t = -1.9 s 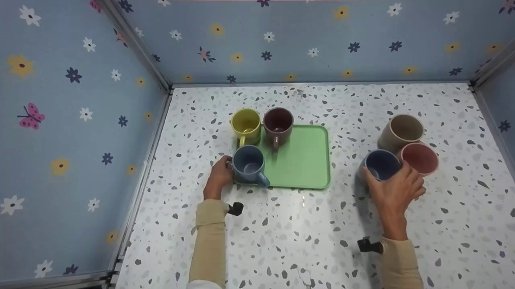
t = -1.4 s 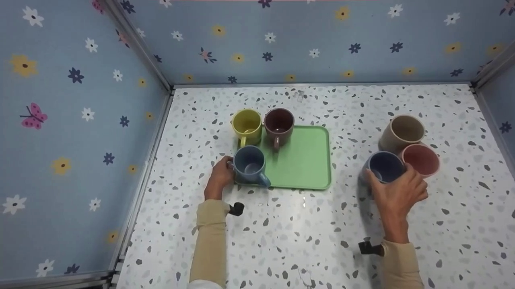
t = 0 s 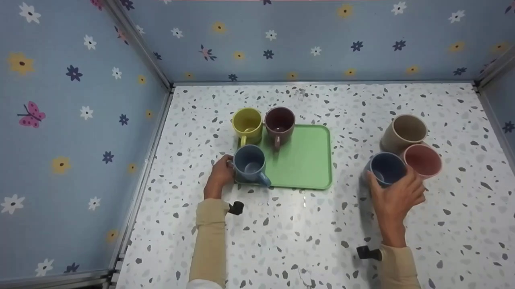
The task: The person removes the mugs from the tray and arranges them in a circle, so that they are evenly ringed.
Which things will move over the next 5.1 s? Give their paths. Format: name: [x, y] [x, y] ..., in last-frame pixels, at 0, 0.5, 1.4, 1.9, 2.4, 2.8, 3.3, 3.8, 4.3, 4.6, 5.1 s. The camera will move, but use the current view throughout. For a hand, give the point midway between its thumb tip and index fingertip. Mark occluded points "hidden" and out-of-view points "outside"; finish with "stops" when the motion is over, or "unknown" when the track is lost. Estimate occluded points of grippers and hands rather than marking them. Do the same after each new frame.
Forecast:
blue mug: [250, 163] [250, 163] [250, 163] [250, 163] [250, 163] [249, 162] [252, 162] [268, 157] [314, 145] [332, 144] [347, 142]
right hand: [381, 166] [385, 160] [329, 144] [285, 152] [254, 156] [245, 155] [244, 157] [261, 151] [306, 137] [326, 136] [342, 134]

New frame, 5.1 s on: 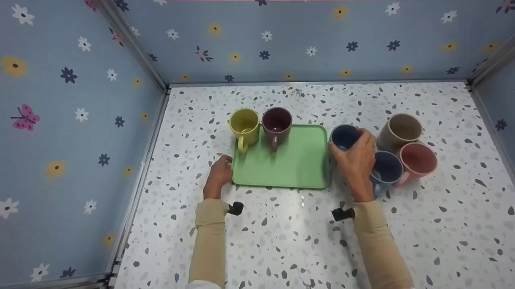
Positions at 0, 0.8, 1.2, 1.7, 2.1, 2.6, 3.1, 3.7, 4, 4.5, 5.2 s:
maroon mug: [277, 124] [277, 124] [277, 124] [277, 124] [277, 124] [277, 124] [277, 124] [274, 124] [274, 124] [281, 126] [316, 115]
right hand: [338, 134] [344, 138] [345, 141] [347, 141] [345, 137] [318, 127] [285, 121] [268, 114] [267, 116] [275, 118] [313, 102]

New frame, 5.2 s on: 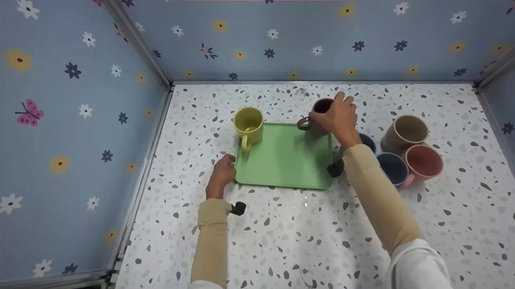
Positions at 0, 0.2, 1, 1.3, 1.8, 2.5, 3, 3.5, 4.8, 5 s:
maroon mug: [321, 116] [330, 114] [346, 119] [349, 121] stops
yellow mug: [249, 124] [249, 124] [249, 124] [249, 124] [249, 124] [249, 124] [249, 124] [249, 124] [264, 125] [278, 106]
right hand: [319, 102] [328, 100] [347, 102] [350, 104] [346, 105] [309, 93] [263, 110] [250, 115] [257, 110] [273, 92]

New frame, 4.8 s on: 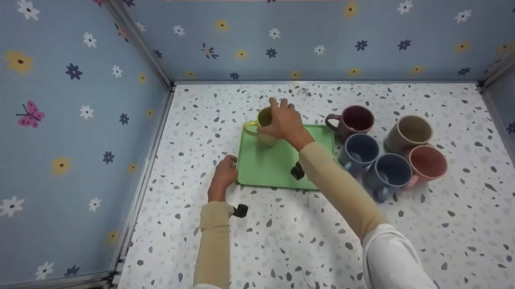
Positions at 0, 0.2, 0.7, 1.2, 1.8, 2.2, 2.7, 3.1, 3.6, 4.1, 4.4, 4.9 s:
yellow mug: [266, 125] [281, 106] [346, 78] [376, 90] [380, 105] [380, 107] [381, 107] [384, 112] stops
right hand: [259, 111] [275, 92] [342, 65] [377, 72] [379, 89] [378, 95] [380, 93] [391, 94] [401, 120] [404, 123] [409, 121] [391, 105]

